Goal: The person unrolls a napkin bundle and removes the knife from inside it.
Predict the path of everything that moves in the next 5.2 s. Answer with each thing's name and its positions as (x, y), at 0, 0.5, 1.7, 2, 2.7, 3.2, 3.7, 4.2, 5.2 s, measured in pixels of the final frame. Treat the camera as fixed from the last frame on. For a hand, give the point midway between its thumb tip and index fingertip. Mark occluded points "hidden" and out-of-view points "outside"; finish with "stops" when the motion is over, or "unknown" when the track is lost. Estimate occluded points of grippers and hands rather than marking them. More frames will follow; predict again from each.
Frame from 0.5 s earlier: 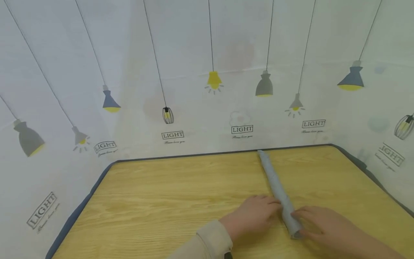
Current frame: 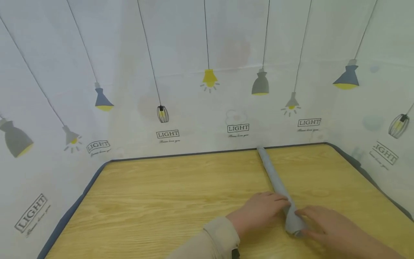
gray cloth napkin: (277, 186) (279, 185) (277, 187) (272, 185) (268, 187) (279, 201) (271, 200) (268, 199) (264, 203)
left hand: (282, 205) (285, 206) (296, 214) (293, 215) (286, 215) (283, 213) (273, 215) (266, 215) (255, 219)
right hand: (293, 219) (290, 225) (324, 225) (323, 219) (299, 218) (297, 220) stops

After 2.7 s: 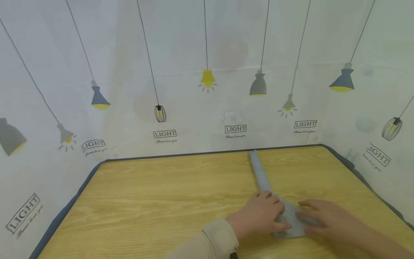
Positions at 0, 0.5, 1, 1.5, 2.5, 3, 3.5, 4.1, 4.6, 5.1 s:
gray cloth napkin: (265, 188) (276, 202) (268, 200) (265, 200) (261, 203) (257, 206) (253, 205) (249, 205) (245, 204) (242, 204)
left hand: (282, 215) (280, 214) (270, 215) (263, 215) (251, 219) (245, 219) (244, 223) (234, 214) (225, 212) (219, 210)

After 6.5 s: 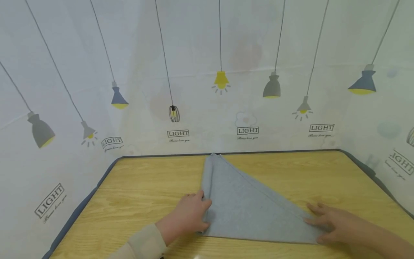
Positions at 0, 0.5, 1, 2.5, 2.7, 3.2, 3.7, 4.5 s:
gray cloth napkin: (243, 206) (242, 206) (239, 206) (236, 206) (235, 205) (233, 205) (230, 205) (229, 205)
iridescent table knife: hidden hidden hidden hidden hidden (192, 172) (188, 174) (182, 174)
left hand: (209, 211) (204, 209) (203, 208) (194, 209) (192, 208) (189, 208) (185, 209) (180, 206)

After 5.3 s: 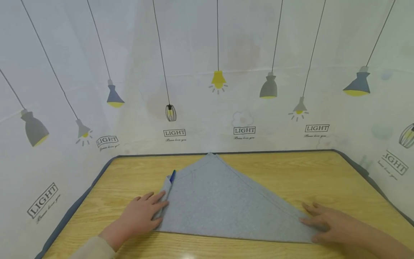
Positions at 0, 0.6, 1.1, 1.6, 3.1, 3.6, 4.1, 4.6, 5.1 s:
gray cloth napkin: (223, 204) (221, 203) (219, 204) (218, 204) (216, 203) stops
iridescent table knife: (173, 177) (166, 181) (164, 183) (162, 182) (147, 191) (141, 194) (136, 194) (131, 195) (130, 195)
left hand: (169, 206) (162, 205) (159, 206) (155, 207) (145, 206) (141, 209) (137, 207) (132, 208) (131, 210)

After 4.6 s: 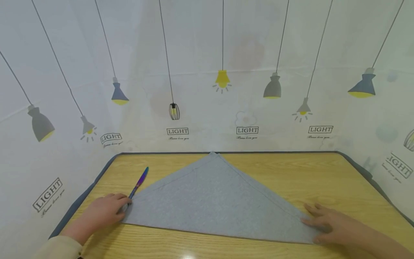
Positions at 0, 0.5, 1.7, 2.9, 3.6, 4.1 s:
left hand: (135, 205) (133, 207) (125, 207) (119, 203) (131, 195) (133, 192)

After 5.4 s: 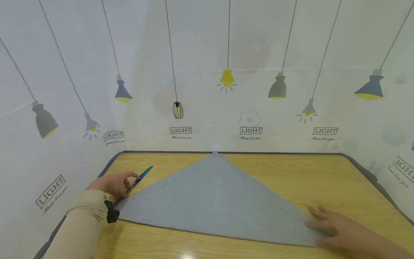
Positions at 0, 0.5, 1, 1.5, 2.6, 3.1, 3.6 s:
iridescent table knife: (131, 189) (131, 189) (131, 189) (133, 187) (146, 174) stops
left hand: (136, 186) (138, 186) (139, 186) (141, 183) (154, 169) stops

